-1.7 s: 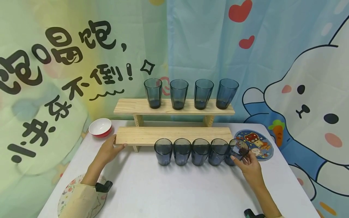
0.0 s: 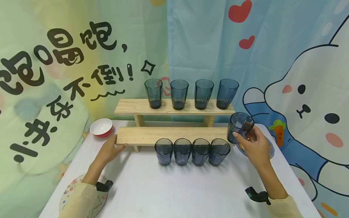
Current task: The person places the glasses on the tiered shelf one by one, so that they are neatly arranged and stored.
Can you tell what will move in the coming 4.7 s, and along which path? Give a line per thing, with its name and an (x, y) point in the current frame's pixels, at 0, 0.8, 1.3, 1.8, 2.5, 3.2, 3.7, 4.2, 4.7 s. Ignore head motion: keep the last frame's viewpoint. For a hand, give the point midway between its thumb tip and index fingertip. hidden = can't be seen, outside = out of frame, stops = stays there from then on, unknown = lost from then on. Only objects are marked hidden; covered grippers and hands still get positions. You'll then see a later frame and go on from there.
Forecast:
blue translucent glass: (239, 128) (195, 118) (166, 116) (146, 111) (134, 101) (130, 96) stops
right hand: (242, 128) (198, 118) (172, 115) (152, 109) (140, 98) (137, 92) (135, 90) (136, 90) (138, 97)

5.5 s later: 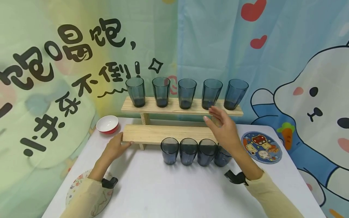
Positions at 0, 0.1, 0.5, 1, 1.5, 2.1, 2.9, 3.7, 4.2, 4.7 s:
blue translucent glass: (222, 156) (222, 156) (222, 156) (222, 156) (226, 154) (226, 154) (235, 139) (236, 128) stops
right hand: (211, 112) (225, 118) (237, 138) (229, 151) (228, 151) (228, 151) (238, 138) (239, 125) stops

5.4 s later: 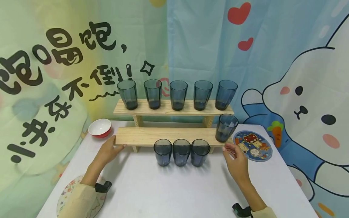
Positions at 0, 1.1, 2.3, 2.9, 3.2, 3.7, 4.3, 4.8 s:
blue translucent glass: (199, 153) (199, 153) (201, 150) (203, 136) (201, 130) stops
right hand: (226, 144) (203, 151) (206, 148) (207, 134) (204, 128) (204, 123) stops

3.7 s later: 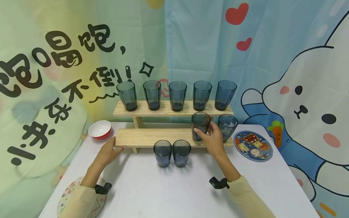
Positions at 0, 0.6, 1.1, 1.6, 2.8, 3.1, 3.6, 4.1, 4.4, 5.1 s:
blue translucent glass: (181, 153) (181, 153) (181, 153) (181, 153) (181, 153) (181, 153) (181, 153) (181, 153) (182, 149) (176, 132)
right hand: (203, 123) (204, 123) (204, 124) (205, 124) (189, 149) (186, 150) (186, 150) (186, 149) (186, 145) (180, 128)

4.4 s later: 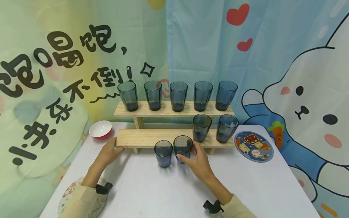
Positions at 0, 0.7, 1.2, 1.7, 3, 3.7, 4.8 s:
blue translucent glass: (183, 149) (177, 132) (174, 127) stops
right hand: (187, 145) (181, 129) (179, 123) (179, 123) (184, 131) (171, 153) (169, 152)

